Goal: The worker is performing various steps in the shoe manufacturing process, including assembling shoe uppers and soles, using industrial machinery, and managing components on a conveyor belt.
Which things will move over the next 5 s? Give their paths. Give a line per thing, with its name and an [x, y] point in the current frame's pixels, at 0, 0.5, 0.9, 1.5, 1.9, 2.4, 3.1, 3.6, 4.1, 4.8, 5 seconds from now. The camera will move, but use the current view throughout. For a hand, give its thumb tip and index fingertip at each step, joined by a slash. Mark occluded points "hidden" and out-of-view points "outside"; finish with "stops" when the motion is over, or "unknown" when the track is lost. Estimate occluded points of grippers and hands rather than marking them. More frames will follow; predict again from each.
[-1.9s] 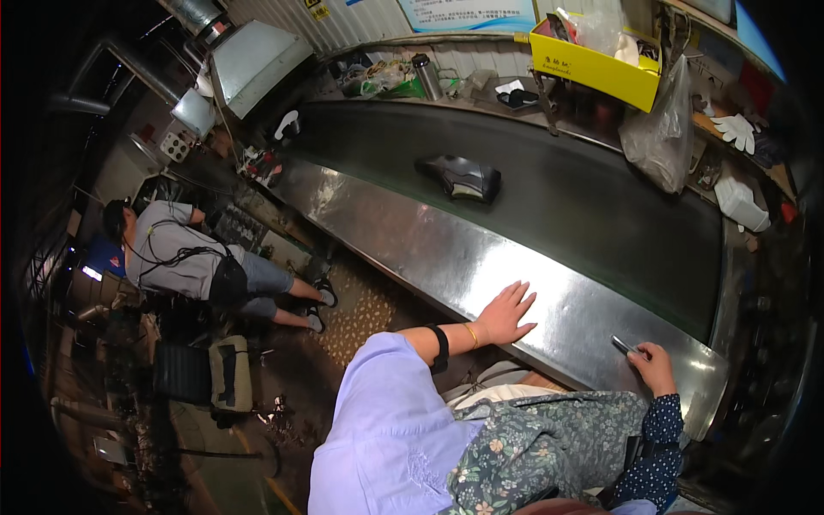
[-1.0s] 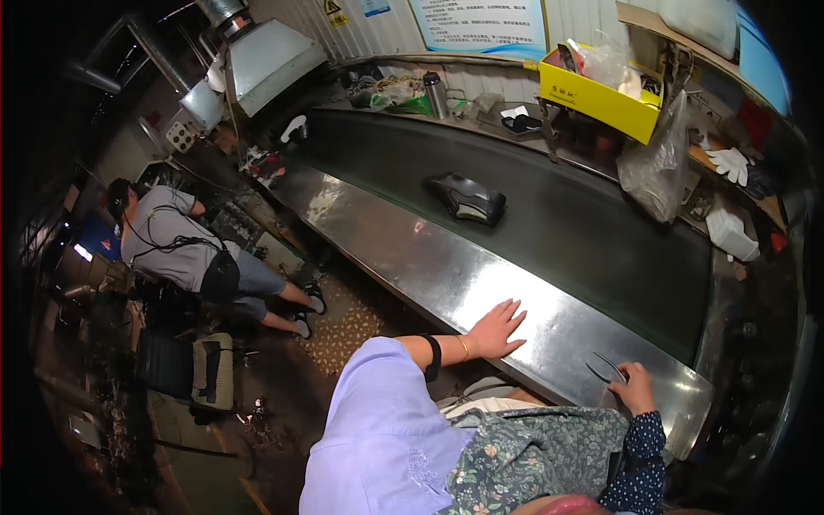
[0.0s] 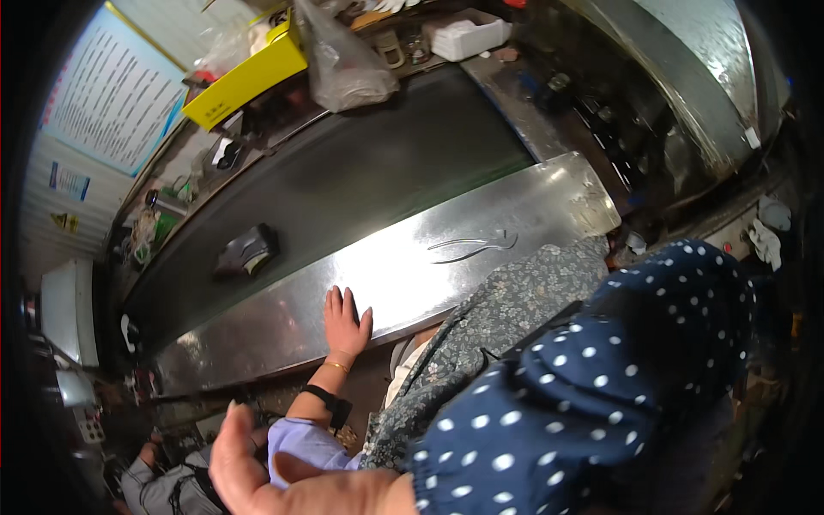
black shoe with white insole: [247, 251] [247, 251] [247, 251] [247, 251] [247, 251] [247, 251] [273, 214] [286, 207] [552, 287] [568, 339] [570, 333]
left hand: [369, 313]/[347, 291] [370, 311]/[346, 290] [369, 312]/[346, 290] [372, 309]/[350, 291] [375, 309]/[353, 289] [370, 307]/[352, 287] [284, 240]/[258, 234] [295, 239]/[284, 247] [470, 286]/[514, 299] [600, 315]/[603, 260] [597, 294]/[602, 247]
right hand: [346, 364]/[337, 358] [359, 408]/[341, 419] [368, 371]/[337, 382] [402, 251]/[399, 245] [521, 281]/[517, 263] [538, 271]/[537, 261] [583, 269]/[580, 258] [580, 268]/[578, 258] [668, 286]/[656, 198] [603, 296]/[606, 273] [585, 331]/[597, 309]

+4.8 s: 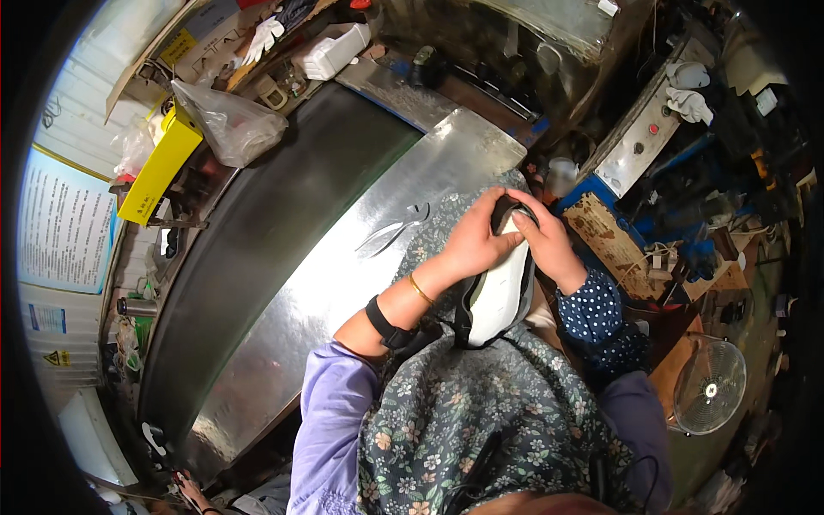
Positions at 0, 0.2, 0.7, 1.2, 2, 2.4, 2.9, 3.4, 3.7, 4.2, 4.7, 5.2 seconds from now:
black shoe with white insole: [497, 274] [496, 267] [491, 283] [496, 270] [476, 269] [466, 278] [658, 279] [772, 216] [774, 213] [759, 215] stops
black shoe with white insole: hidden hidden [207, 336] [207, 336] [207, 336] [207, 336] [207, 336] [207, 336] [207, 336] [207, 336] [207, 336] [196, 322]
left hand: [521, 240]/[502, 189] [511, 222]/[494, 177] [488, 248]/[476, 220] [497, 237]/[480, 207] [469, 256]/[458, 231] [426, 221]/[465, 224] [493, 267]/[503, 263] [479, 271]/[484, 271] [478, 268]/[483, 268] [484, 265]/[491, 266] [260, 322]/[252, 322] [215, 315]/[219, 325]
right hand: [517, 222]/[512, 200] [517, 261]/[521, 237] [517, 262]/[502, 270] [531, 278]/[535, 274] [497, 270]/[509, 240] [511, 259]/[501, 242] [639, 313]/[659, 268] [749, 235]/[767, 219] [730, 230]/[750, 209] [738, 215]/[753, 198] [643, 197]/[649, 186] [581, 245]/[584, 235]

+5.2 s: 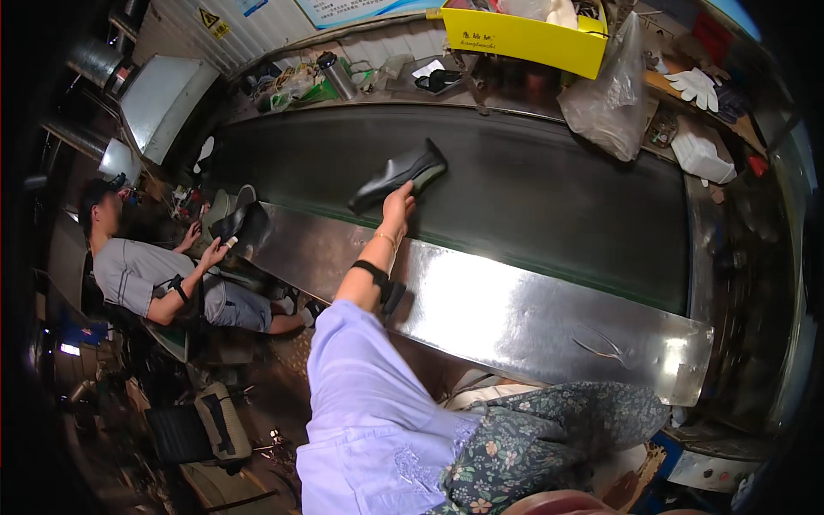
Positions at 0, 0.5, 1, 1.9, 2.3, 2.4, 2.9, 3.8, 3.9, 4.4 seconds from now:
black shoe with white insole: [400, 176] [452, 200] [659, 461] [622, 483] [634, 491] [629, 496] [629, 474] [631, 469] [633, 440] [642, 397]
left hand: [413, 184]/[399, 188] [442, 226]/[439, 223] [630, 442]/[650, 430] [631, 436]/[645, 417] [637, 437]/[648, 418] [637, 437]/[649, 419] [631, 413]/[616, 403] [589, 411]/[587, 404] [587, 391]/[589, 376] [565, 391]/[574, 376]
right hand: [629, 476]/[637, 472] [649, 450]/[653, 444] [726, 474]/[745, 439] [617, 455]/[609, 441] [622, 450]/[626, 449] [608, 460]/[619, 449] [602, 450]/[616, 444] [635, 483]/[643, 468] outside/[670, 514] unknown

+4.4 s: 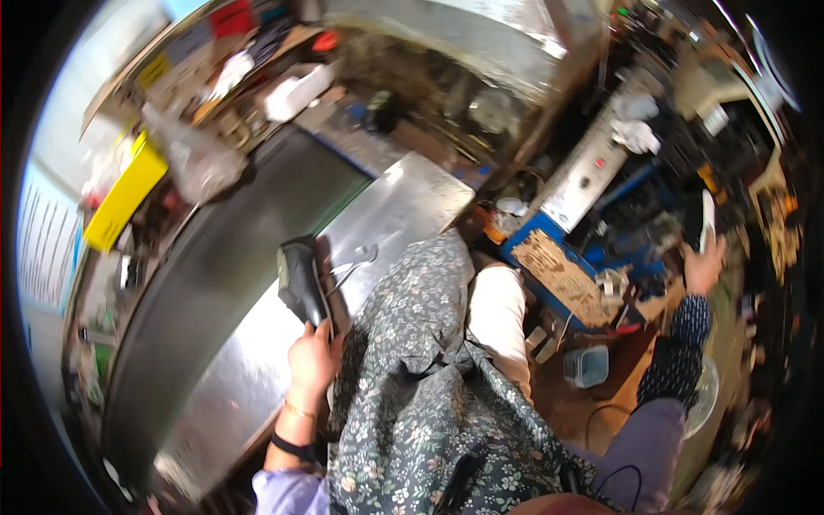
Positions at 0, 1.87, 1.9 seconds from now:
black shoe with white insole: [702, 221] [408, 123] [408, 123]
left hand: [338, 338]/[328, 324] [318, 337]/[295, 326] [316, 333]/[299, 325]
right hand: [690, 245]/[712, 227] [408, 185]/[413, 174] [392, 204]/[394, 191]

